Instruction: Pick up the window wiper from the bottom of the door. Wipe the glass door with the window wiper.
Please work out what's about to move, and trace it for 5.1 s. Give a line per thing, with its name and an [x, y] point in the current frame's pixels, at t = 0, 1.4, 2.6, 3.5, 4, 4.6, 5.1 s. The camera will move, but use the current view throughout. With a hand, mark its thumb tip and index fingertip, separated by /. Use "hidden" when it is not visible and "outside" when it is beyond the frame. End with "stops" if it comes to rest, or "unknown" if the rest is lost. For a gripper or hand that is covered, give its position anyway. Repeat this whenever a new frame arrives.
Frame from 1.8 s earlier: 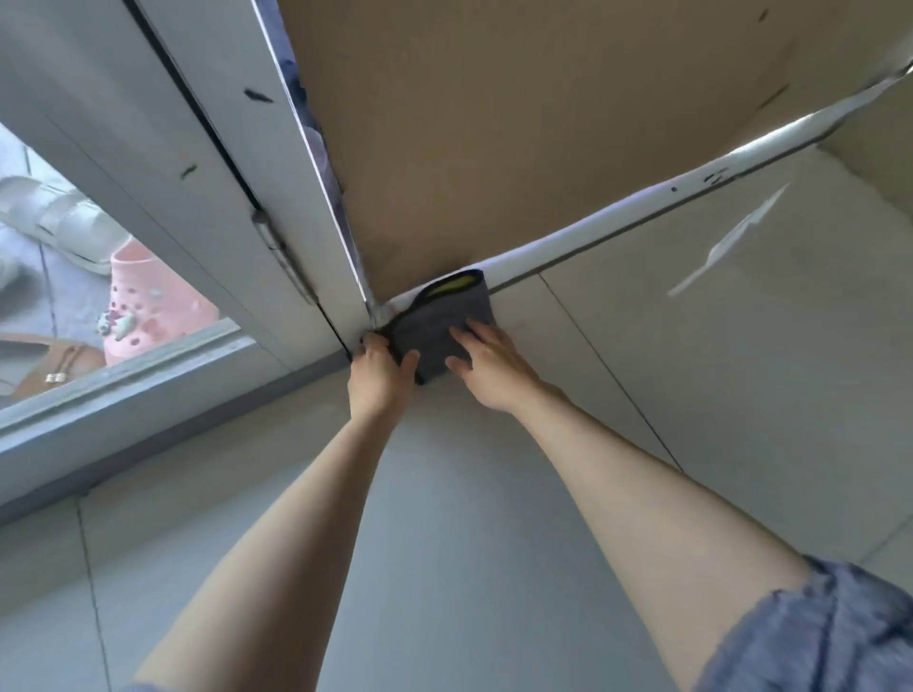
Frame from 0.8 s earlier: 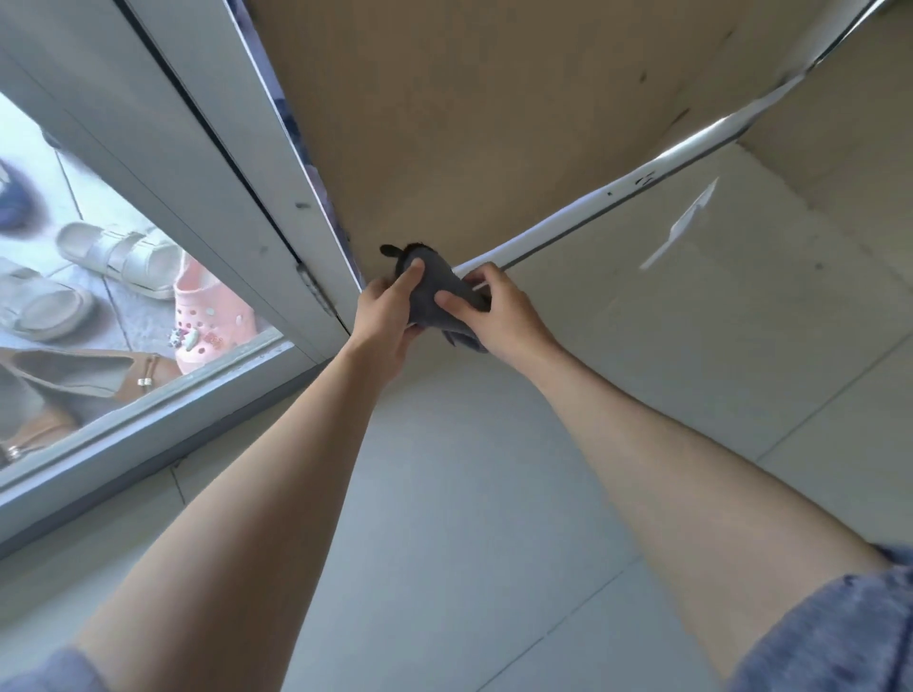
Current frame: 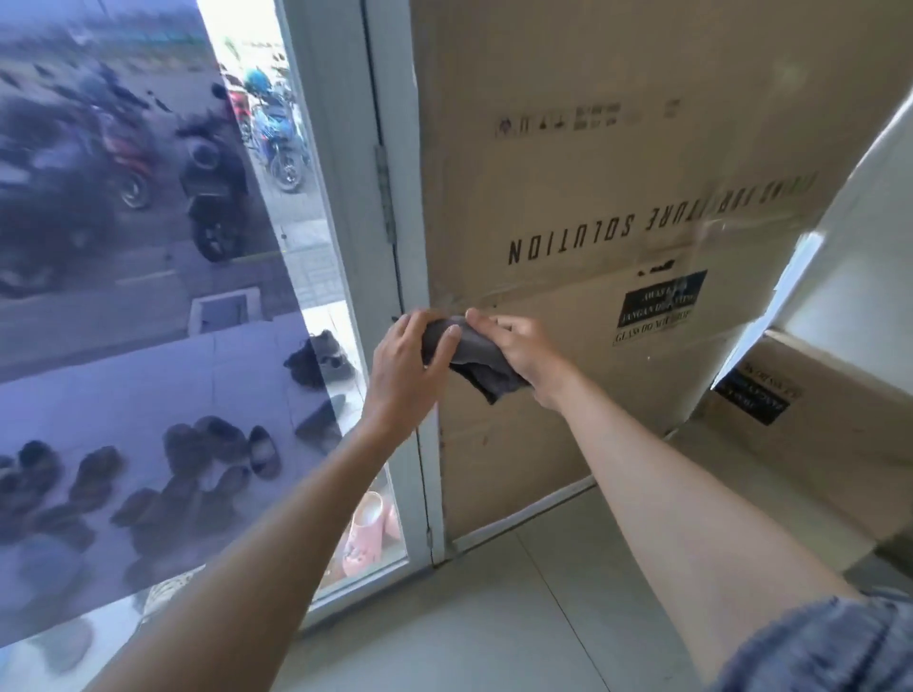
dark gray folded cloth (window wiper): [474, 357] [109, 17] outside [18, 68] [10, 61] [36, 76] [41, 108]
left hand: [457, 326]/[449, 319] outside outside outside outside outside outside
right hand: [464, 314]/[466, 345] [106, 8]/[184, 40] outside [28, 92]/[4, 8] outside [29, 85]/[59, 31] [33, 92]/[103, 74]

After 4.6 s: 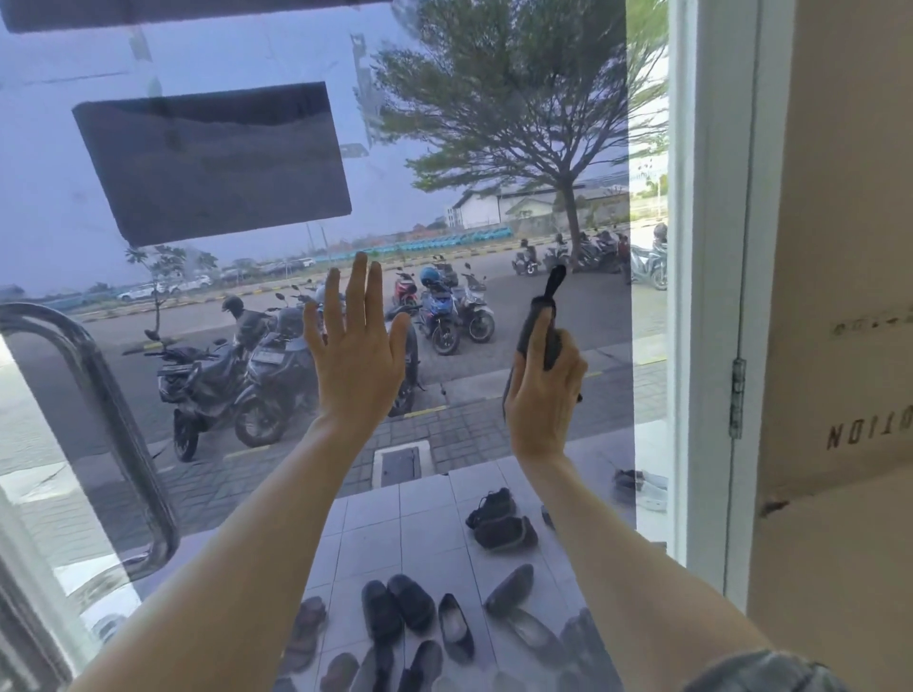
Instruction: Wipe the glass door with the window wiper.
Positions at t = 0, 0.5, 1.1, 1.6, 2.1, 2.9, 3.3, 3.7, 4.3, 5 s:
dark gray folded cloth (window wiper): [541, 345] [533, 363] [449, 330] [332, 288] [343, 365] [161, 372] [287, 389] [173, 338] [336, 438] [393, 450]
left hand: [400, 315]/[369, 269] [406, 310]/[370, 269] [212, 345]/[187, 298] [182, 349]/[173, 301] [230, 367]/[218, 321] [89, 391]/[66, 343] [121, 390]/[85, 345] [82, 392]/[72, 350] [116, 412]/[89, 369] [351, 402]/[359, 394]
right hand: [524, 348]/[548, 316] [527, 353]/[557, 335] [447, 313]/[481, 290] [329, 304]/[317, 250] [337, 372]/[333, 322] [172, 377]/[125, 340] [280, 392]/[274, 352] [178, 349]/[134, 308] [330, 440]/[320, 399] [394, 398]/[380, 409]

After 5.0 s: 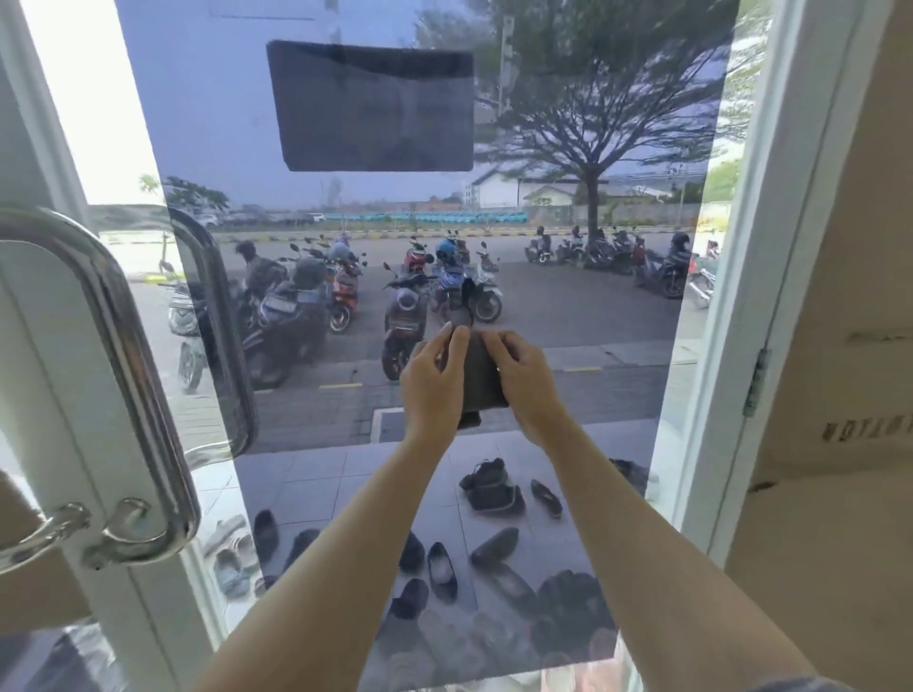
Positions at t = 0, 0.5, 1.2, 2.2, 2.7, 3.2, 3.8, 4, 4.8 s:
dark gray folded cloth (window wiper): [481, 374] [262, 353] [291, 359] [344, 303] [351, 385] [430, 370] [554, 360] [637, 395] [574, 412]
left hand: [458, 327]/[455, 326] [249, 331]/[215, 318] [302, 371]/[285, 332] [356, 317]/[352, 278] [367, 390]/[346, 362] [445, 375]/[426, 347] [565, 370]/[560, 338] [634, 412]/[660, 383] [546, 360]/[554, 371]
right hand: [489, 331]/[471, 340] [357, 363]/[369, 346] [384, 415]/[405, 362] [407, 415]/[444, 381] [491, 424]/[536, 396] [512, 427]/[559, 395] [612, 424]/[650, 399] [700, 443]/[726, 435] [582, 375]/[575, 378]

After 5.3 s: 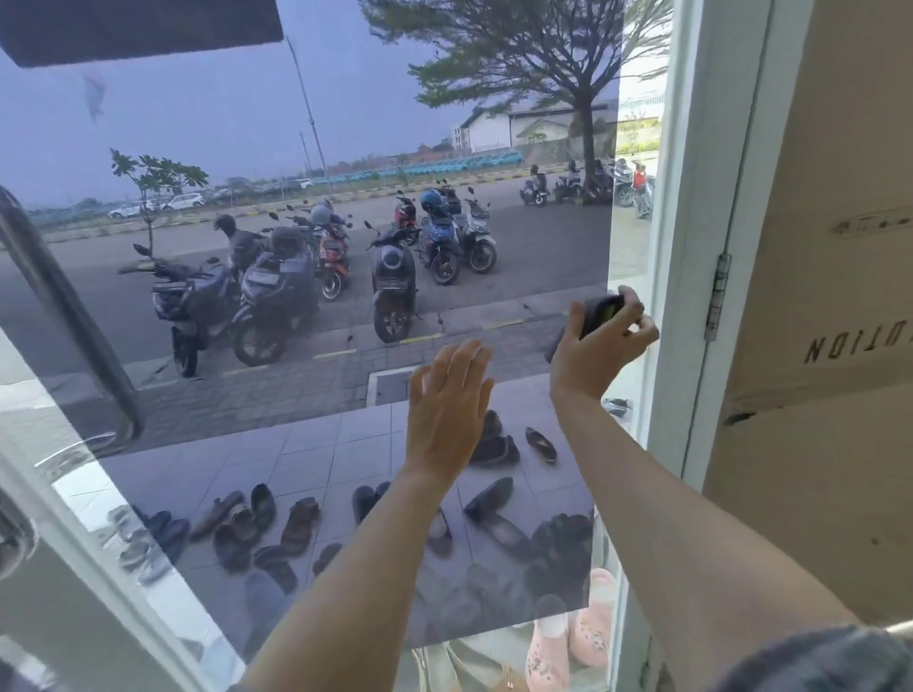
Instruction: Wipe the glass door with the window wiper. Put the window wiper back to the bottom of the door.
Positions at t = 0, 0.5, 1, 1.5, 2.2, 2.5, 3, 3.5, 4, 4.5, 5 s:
dark gray folded cloth (window wiper): [592, 321] [459, 360] [282, 401] [271, 399] [250, 450] [373, 460] [341, 345] [421, 327] [723, 427] [777, 664] outside
left hand: [484, 379]/[481, 352] [350, 400]/[327, 356] [244, 433]/[202, 374] [164, 443]/[82, 386] [146, 436]/[111, 386] [220, 420]/[189, 383] [299, 282]/[336, 312] [413, 279]/[387, 283] [722, 399]/[709, 390] [780, 647]/[751, 625] outside
right hand: [579, 303]/[615, 290] [443, 355]/[465, 319] [277, 399]/[280, 369] [257, 392]/[283, 380] [258, 470]/[237, 446] [367, 439]/[389, 426] [338, 292]/[343, 293] [436, 285]/[426, 295] [754, 396]/[739, 403] [789, 661]/[794, 655] outside

